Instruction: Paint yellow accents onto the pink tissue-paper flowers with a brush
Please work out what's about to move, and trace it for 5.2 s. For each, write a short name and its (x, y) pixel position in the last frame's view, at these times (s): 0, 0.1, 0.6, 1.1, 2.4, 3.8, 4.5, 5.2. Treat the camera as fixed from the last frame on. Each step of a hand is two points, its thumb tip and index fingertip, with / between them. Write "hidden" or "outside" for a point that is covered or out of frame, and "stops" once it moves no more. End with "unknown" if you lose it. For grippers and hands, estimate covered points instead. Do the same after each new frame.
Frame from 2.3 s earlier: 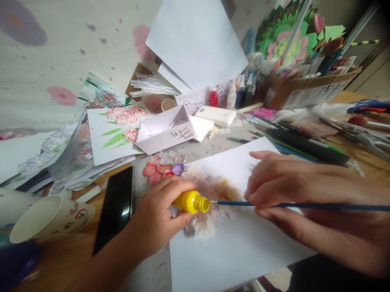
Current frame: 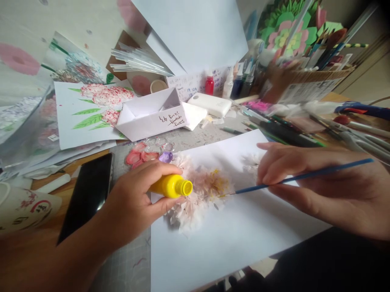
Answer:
thin blue paintbrush: (297, 178) (296, 177) (299, 176) (294, 181) (291, 182) (295, 186) (305, 181) (308, 180)
right hand: (269, 189)/(271, 192) (268, 189)/(270, 192) (269, 187)/(272, 189) (266, 191)/(270, 194) (264, 191)/(268, 194) (267, 196)/(270, 197) (272, 191)/(278, 195) (273, 190)/(280, 193)

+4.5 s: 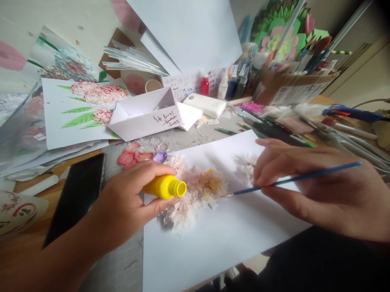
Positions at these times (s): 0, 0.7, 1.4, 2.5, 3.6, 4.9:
thin blue paintbrush: (291, 180) (294, 179) (289, 172) (292, 174) (291, 170) (281, 161)
right hand: (262, 190)/(267, 194) (262, 189)/(268, 192) (265, 181)/(269, 186) (265, 183)/(265, 187) (265, 180)/(266, 184) (268, 168)/(268, 173)

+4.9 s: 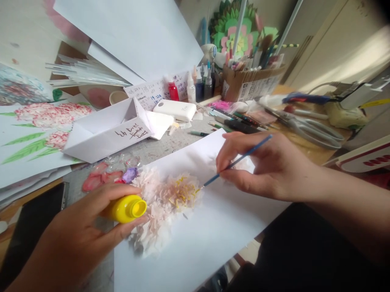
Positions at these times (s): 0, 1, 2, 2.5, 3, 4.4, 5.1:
thin blue paintbrush: (235, 163) (235, 157) (237, 153) (238, 160) (239, 164) (233, 160) (235, 160)
right hand: (225, 172)/(224, 177) (228, 165)/(225, 170) (224, 163)/(223, 167) (225, 168)/(219, 173) (227, 170)/(223, 176) (219, 168)/(215, 172) (222, 165)/(217, 171)

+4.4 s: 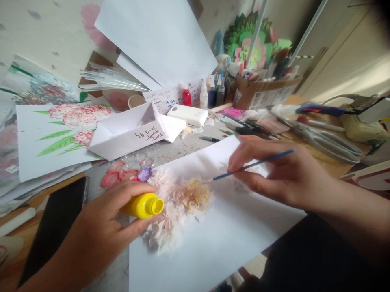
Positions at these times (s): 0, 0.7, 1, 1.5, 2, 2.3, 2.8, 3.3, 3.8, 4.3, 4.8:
thin blue paintbrush: (250, 166) (252, 167) (254, 167) (249, 169) (252, 167) (254, 164) (252, 164) (245, 162) (246, 165) (241, 167) (247, 168)

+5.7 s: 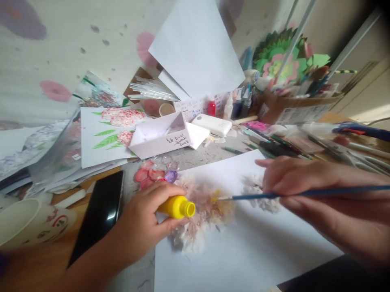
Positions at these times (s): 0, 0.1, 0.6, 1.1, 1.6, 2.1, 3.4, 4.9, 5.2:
thin blue paintbrush: (302, 193) (294, 210) (272, 220) (275, 199) (278, 172) (267, 171) (273, 176) stops
left hand: (180, 212)/(182, 199) (182, 212)/(183, 199) (184, 213)/(185, 197) (183, 212)/(184, 198) (184, 211)/(179, 196) (183, 210)/(178, 197) (182, 212)/(176, 193) stops
right hand: (276, 199)/(281, 200) (266, 216)/(270, 220) (241, 223)/(240, 231) (256, 205)/(263, 207) (263, 175)/(266, 180) (252, 175)/(254, 179) (259, 180)/(262, 185) (262, 180)/(266, 186) (262, 181)/(265, 187)

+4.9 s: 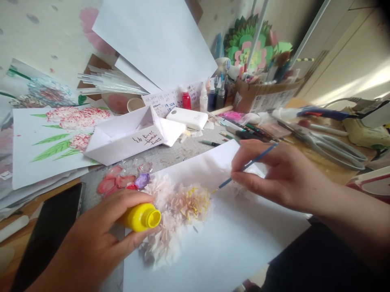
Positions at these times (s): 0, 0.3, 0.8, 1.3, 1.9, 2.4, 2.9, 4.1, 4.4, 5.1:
thin blue paintbrush: (244, 169) (244, 170) (245, 168) (242, 175) (249, 173) (244, 173) (289, 202) (245, 171) (248, 172) (251, 171)
left hand: (154, 223)/(146, 204) (154, 223)/(145, 204) (151, 223)/(145, 204) (153, 225)/(144, 203) (154, 223)/(145, 204) (154, 223)/(145, 204) (155, 223)/(155, 207) unknown
right hand: (233, 173)/(236, 179) (233, 175)/(235, 181) (233, 176)/(236, 181) (233, 181)/(236, 186) (238, 180)/(241, 186) (236, 177)/(237, 182) (245, 208)/(252, 215) (237, 176)/(242, 179) (239, 174)/(246, 180) (236, 179)/(245, 182)

